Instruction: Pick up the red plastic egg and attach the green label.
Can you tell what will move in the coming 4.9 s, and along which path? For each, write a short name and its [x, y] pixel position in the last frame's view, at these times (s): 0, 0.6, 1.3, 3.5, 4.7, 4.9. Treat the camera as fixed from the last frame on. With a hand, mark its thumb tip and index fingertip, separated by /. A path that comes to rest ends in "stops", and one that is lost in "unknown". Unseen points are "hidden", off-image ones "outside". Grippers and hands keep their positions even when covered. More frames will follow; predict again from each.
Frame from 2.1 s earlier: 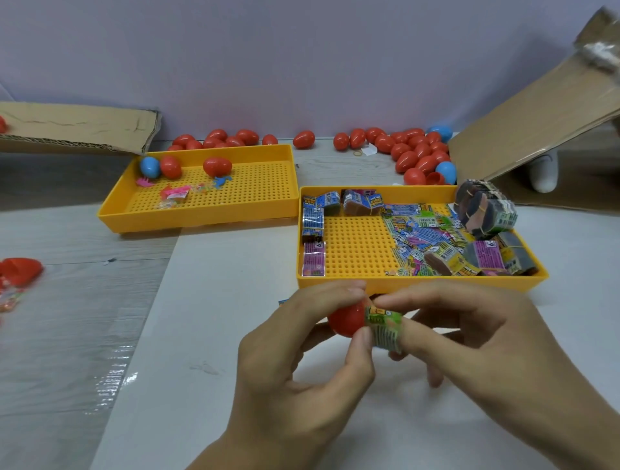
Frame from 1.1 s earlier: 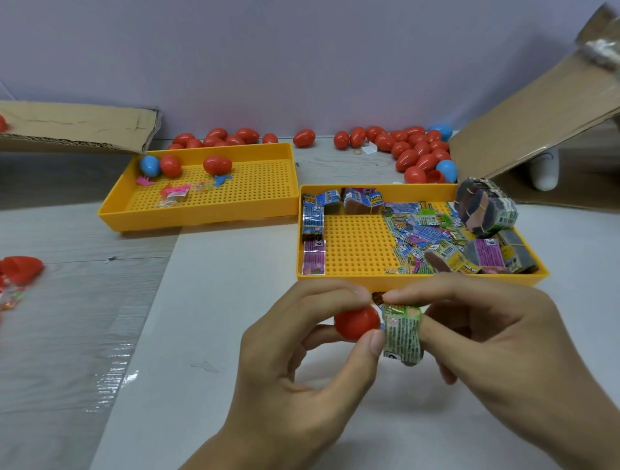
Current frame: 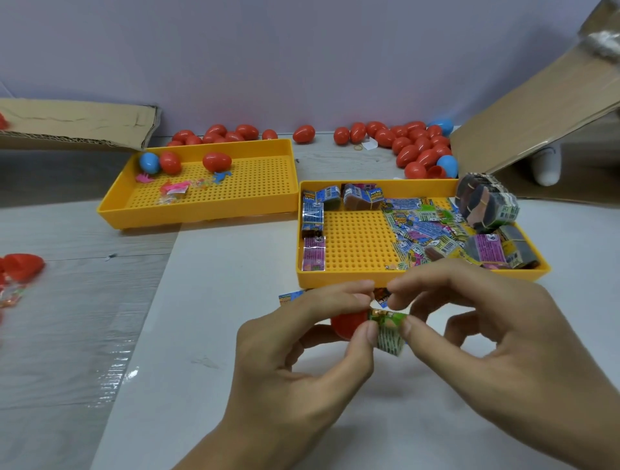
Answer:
red plastic egg: [353, 323] [359, 325] [377, 324] hidden hidden hidden
green label sleeve: [387, 329] [393, 325] [406, 330] hidden hidden hidden
red plastic egg: [217, 162] [217, 162] [217, 162] [217, 162] [356, 238] [381, 312]
left hand: [377, 327]/[376, 297] [366, 320]/[385, 282] [375, 309]/[365, 264] [384, 321]/[364, 275] [402, 257]/[374, 195] [423, 328]/[406, 280]
right hand: [432, 287]/[426, 265] [409, 322]/[365, 306] [400, 307]/[355, 305] outside [413, 253]/[364, 315] [417, 251]/[359, 296]

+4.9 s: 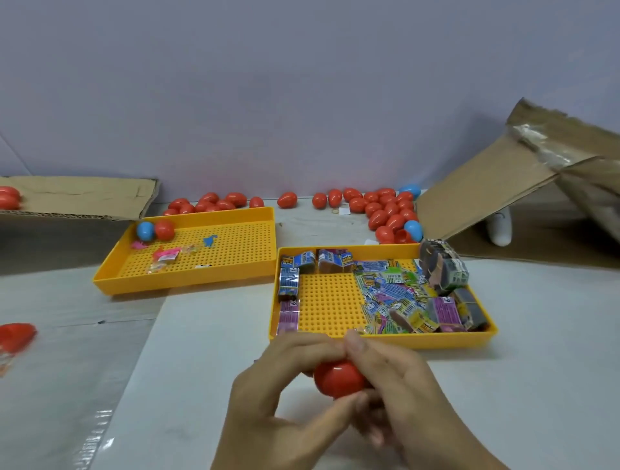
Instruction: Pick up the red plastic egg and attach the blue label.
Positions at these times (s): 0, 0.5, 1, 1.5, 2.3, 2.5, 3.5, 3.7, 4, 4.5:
red plastic egg: [341, 378] [338, 363] [335, 352] [335, 354] [326, 358] [316, 357] [296, 344] [287, 341] [289, 344] [281, 341]
blue label sleeve: [334, 398] [334, 398] [334, 398] [334, 398] [334, 398] [364, 395] [312, 380] [305, 374] [303, 377] [325, 369]
left hand: [369, 397]/[354, 351] [332, 377]/[328, 346] [328, 382]/[324, 338] [337, 388]/[325, 339] [338, 389]/[322, 338] [332, 383]/[313, 341] [327, 366]/[332, 374] [317, 359]/[325, 365] [319, 361]/[329, 365] [336, 378]/[321, 365]
right hand: [354, 329]/[319, 364] [340, 341]/[327, 381] [333, 377]/[329, 341] [332, 388]/[328, 340] [394, 385]/[379, 358] [384, 399]/[371, 378] [337, 381]/[337, 394] [348, 350]/[342, 341] [326, 404]/[330, 369] [343, 365]/[337, 386]

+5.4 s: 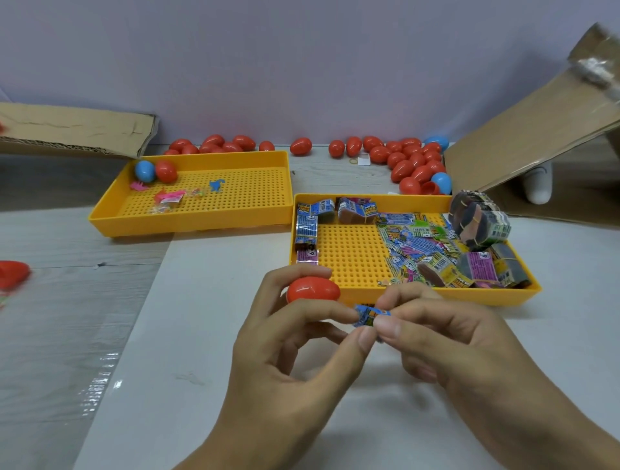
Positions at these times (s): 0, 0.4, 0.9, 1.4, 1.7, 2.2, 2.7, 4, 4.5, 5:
red plastic egg: [313, 291] [323, 294] [346, 316] [354, 324] [351, 325] [354, 326] [350, 321] [370, 319] [372, 319] [381, 325]
blue label sleeve: [371, 316] [380, 301] [382, 313] [385, 320] [378, 318] [387, 327] [381, 325] [396, 334] [397, 328] [405, 334]
left hand: [373, 333]/[366, 316] [355, 322]/[375, 304] [368, 337]/[364, 285] [377, 343]/[373, 276] [372, 338]/[368, 274] [376, 345]/[363, 297] [362, 335]/[352, 283] [384, 341]/[374, 272] unknown
right hand: [388, 344]/[368, 342] [396, 320]/[375, 316] [393, 322]/[371, 322] [404, 332]/[366, 322] [390, 336]/[370, 320] [394, 315]/[389, 335] [401, 295]/[366, 310] [403, 328]/[363, 334] [385, 309]/[355, 312] [406, 318]/[353, 332]

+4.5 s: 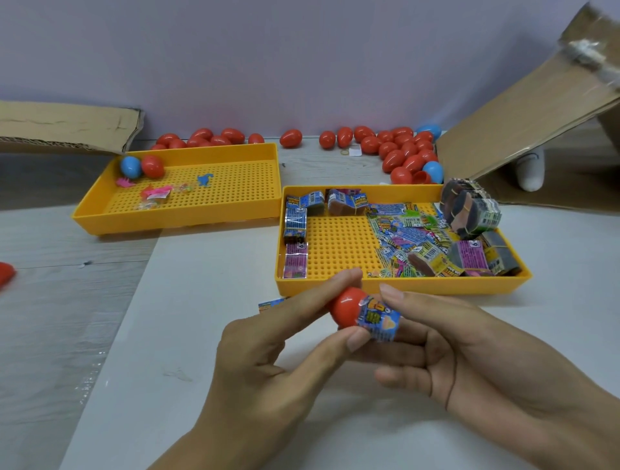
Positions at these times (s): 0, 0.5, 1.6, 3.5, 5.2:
red plastic egg: [355, 309] [364, 315] [356, 305] outside hidden
blue label sleeve: [378, 318] [386, 324] [360, 305] outside hidden
red plastic egg: [152, 167] [152, 167] [152, 167] [152, 167] [340, 299]
right hand: [369, 299]/[341, 304] [389, 308]/[338, 324] [383, 289]/[343, 299] [505, 142]/[480, 173] [348, 270]/[344, 317]

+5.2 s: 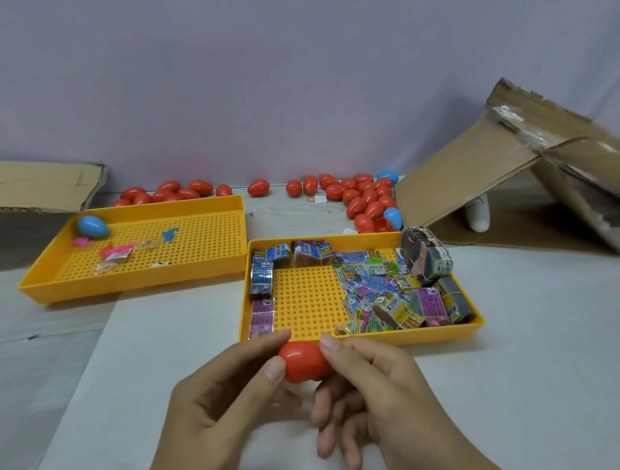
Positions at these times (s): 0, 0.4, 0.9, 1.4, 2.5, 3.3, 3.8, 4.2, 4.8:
red plastic egg: [305, 361] [304, 362] [306, 358] [308, 360] [229, 334] [262, 347] [256, 342] [255, 344] [260, 339]
blue label sleeve: hidden hidden [251, 385] hidden hidden [311, 368] [300, 359] [301, 363] [331, 377]
left hand: [299, 376]/[290, 342] [317, 385]/[304, 342] [302, 399]/[292, 334] [310, 412]/[291, 320] [239, 349]/[214, 315] [265, 372]/[297, 374] [285, 368]/[292, 379] [286, 370]/[296, 379] [272, 364]/[303, 334]
right hand: [308, 338]/[308, 384] [316, 358]/[317, 383] [329, 371]/[304, 329] [331, 349]/[311, 371] [250, 441]/[247, 379] [321, 381]/[315, 396] [323, 369]/[311, 382] [317, 379]/[311, 371] [334, 367]/[309, 355]

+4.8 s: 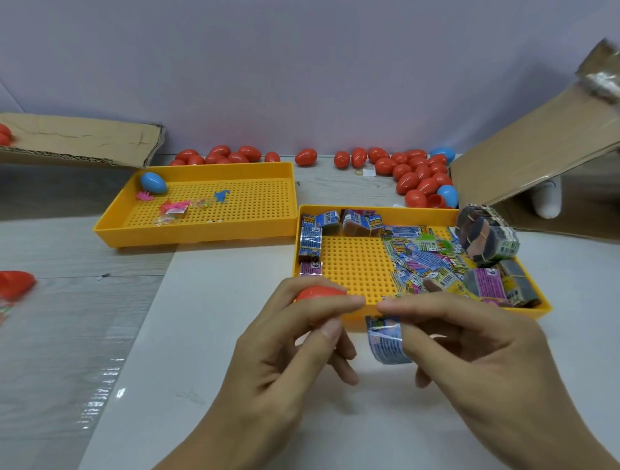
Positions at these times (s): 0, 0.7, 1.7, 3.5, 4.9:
red plastic egg: [319, 296] [344, 335] [340, 343] [365, 343] [371, 311]
blue label sleeve: [388, 340] [376, 346] [373, 346] [387, 346] [380, 312]
left hand: [332, 319]/[366, 294] [355, 345]/[372, 292] [357, 340]/[369, 287] [368, 336]/[371, 283] [364, 348]/[347, 273]
right hand: [390, 332]/[373, 313] [390, 338]/[369, 321] [379, 341]/[361, 312] [397, 327]/[351, 329] [404, 315]/[387, 291]

